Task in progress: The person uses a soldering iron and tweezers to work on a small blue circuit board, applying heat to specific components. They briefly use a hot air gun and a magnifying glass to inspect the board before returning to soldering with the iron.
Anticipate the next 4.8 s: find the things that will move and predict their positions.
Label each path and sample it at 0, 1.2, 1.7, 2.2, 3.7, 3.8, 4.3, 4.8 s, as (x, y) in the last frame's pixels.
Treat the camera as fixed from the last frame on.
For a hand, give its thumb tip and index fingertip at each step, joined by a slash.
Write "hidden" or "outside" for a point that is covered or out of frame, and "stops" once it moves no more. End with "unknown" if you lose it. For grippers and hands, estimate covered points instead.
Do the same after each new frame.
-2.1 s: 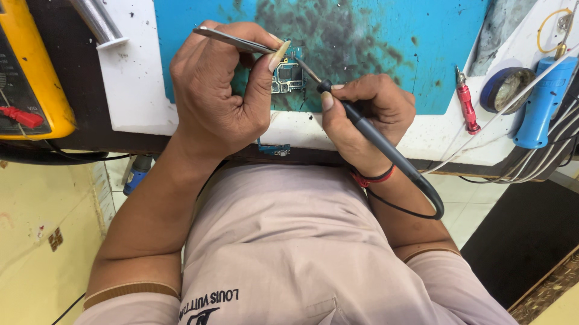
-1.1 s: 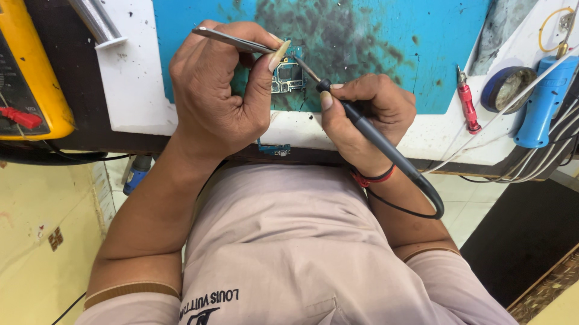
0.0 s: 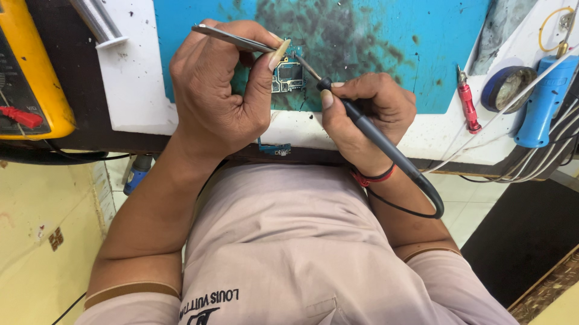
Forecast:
dark gray soldering iron: (370, 131) (369, 129) (373, 132) (371, 133) (305, 91) (300, 89) (329, 88) (338, 80)
metal tweezers: (241, 41) (240, 40) (239, 40) (240, 41) (142, 41) (133, 41) (136, 45) (224, 54)
small blue circuit board: (281, 78) (281, 78) (281, 78) (281, 78) (281, 84) (280, 70) (302, 75) (305, 55)
left hand: (274, 49)/(271, 43) (272, 49)/(270, 42) (273, 49)/(270, 44) (272, 49)/(270, 44) (205, 38)/(184, 29) (192, 39)/(173, 34) (198, 39)/(180, 35) (268, 58)/(260, 51)
right hand: (330, 92)/(342, 94) (329, 90)/(340, 90) (331, 94)/(343, 95) (328, 96)/(342, 96) (259, 87)/(302, 25) (273, 89)/(291, 30) (313, 86)/(313, 40) (302, 83)/(338, 32)

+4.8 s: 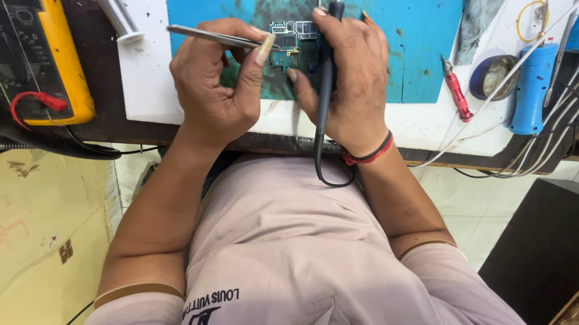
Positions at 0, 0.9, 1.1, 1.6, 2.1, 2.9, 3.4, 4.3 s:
dark gray soldering iron: (327, 65) (349, 66) (333, 61) (364, 79) (363, 114) stops
metal tweezers: (222, 38) (229, 23) (229, 22) (235, 24) (243, 27) stops
small blue circuit board: (295, 40) (294, 26) (294, 28) (295, 19) stops
left hand: (262, 43)/(254, 35) (266, 35)/(257, 31) (267, 36)/(259, 28) (269, 34)/(261, 32) (271, 36)/(265, 32) stops
right hand: (295, 70)/(324, 18) (317, 57)/(336, 13) (298, 68)/(324, 15) (342, 66)/(358, 33) (324, 84)/(337, 83) stops

